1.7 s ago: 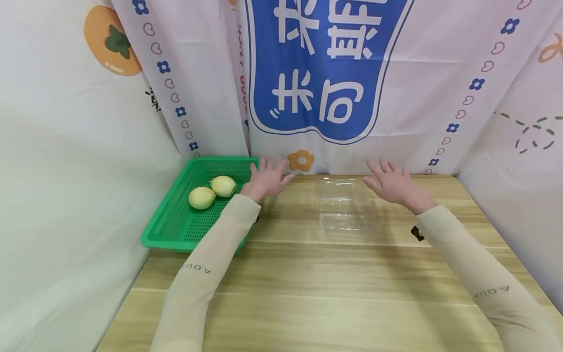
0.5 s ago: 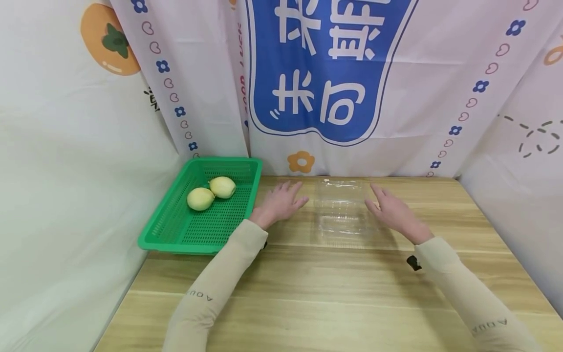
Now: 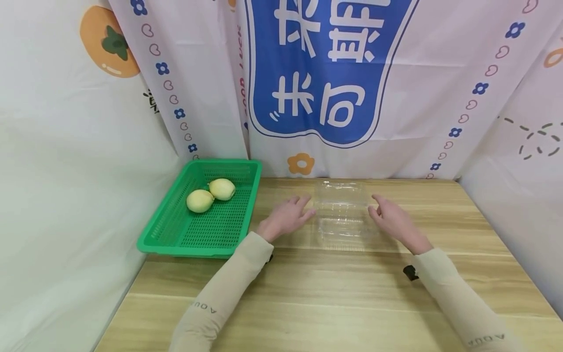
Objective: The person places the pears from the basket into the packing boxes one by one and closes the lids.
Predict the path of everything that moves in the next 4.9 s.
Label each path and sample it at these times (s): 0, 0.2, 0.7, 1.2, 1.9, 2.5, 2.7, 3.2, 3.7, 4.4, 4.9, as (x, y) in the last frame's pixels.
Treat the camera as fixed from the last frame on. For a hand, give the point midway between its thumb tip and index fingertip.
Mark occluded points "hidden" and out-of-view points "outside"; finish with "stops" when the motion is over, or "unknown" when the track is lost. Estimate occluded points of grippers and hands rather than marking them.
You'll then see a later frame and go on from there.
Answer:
left hand: (305, 203) (308, 207) (311, 212) (309, 217) (304, 190) (282, 179) (274, 177) (249, 172) (228, 174) (210, 185) (206, 193)
right hand: (362, 200) (360, 202) (355, 207) stops

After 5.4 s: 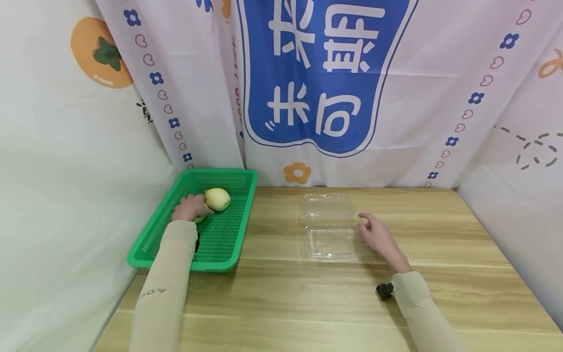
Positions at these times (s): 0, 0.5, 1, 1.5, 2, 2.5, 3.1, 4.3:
pale yellow pear: (195, 209) (195, 210) (198, 210) (200, 208) (204, 204) (210, 199) (225, 188) (264, 185)
left hand: (202, 206) (200, 206) (201, 208) (205, 203) (209, 198) (214, 193) (228, 183) (267, 181)

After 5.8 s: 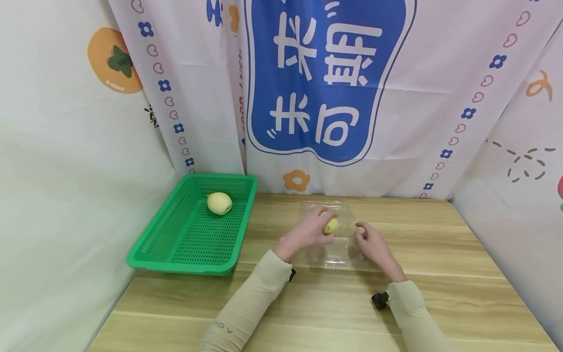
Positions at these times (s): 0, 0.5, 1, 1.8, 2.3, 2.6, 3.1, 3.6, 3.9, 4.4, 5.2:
pale yellow pear: (325, 224) (335, 233) (338, 237) (342, 240) (344, 243) (346, 247) stops
left hand: (328, 225) (337, 234) (340, 238) (347, 241) (351, 241) (349, 240) (334, 241) (319, 236) (310, 224) (295, 210) (257, 189)

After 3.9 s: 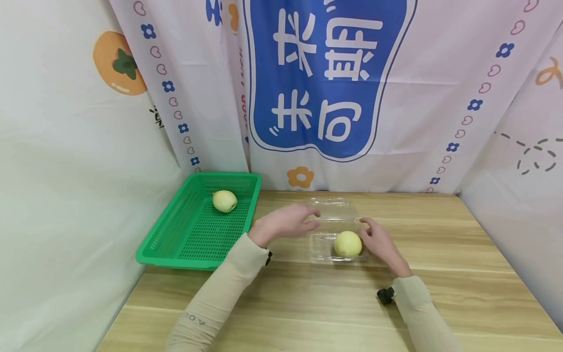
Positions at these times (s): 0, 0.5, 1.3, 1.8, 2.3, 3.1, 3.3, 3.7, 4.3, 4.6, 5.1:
left hand: (313, 221) (298, 206) (260, 187) (248, 186) (241, 184) (235, 189) (232, 191) (229, 195) (226, 198) stops

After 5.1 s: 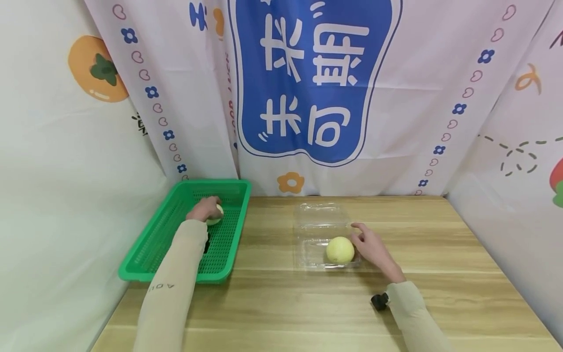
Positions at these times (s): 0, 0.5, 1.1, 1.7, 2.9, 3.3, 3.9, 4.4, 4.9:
pale yellow pear: (212, 213) (212, 208) (214, 203) (222, 195) (253, 196) (264, 198) (279, 206) (290, 212) (302, 225)
left hand: (214, 209) (214, 202) (216, 197) (223, 190) (253, 191) (264, 193) (279, 202) (290, 210) (302, 221)

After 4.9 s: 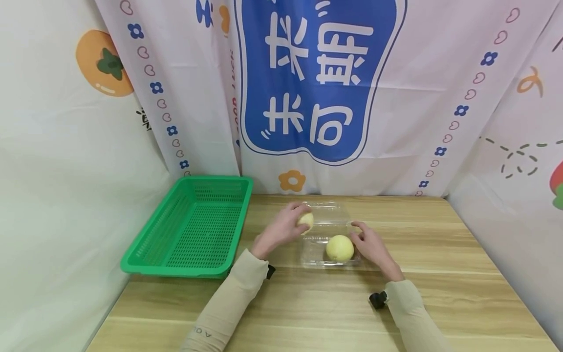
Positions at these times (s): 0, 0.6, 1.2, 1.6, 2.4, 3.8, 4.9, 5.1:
pale yellow pear: (303, 222) (312, 231) (317, 237) (320, 239) (317, 245) stops
left hand: (303, 219) (311, 227) (318, 234) (321, 239) (319, 245) (296, 213) (289, 206) (289, 204)

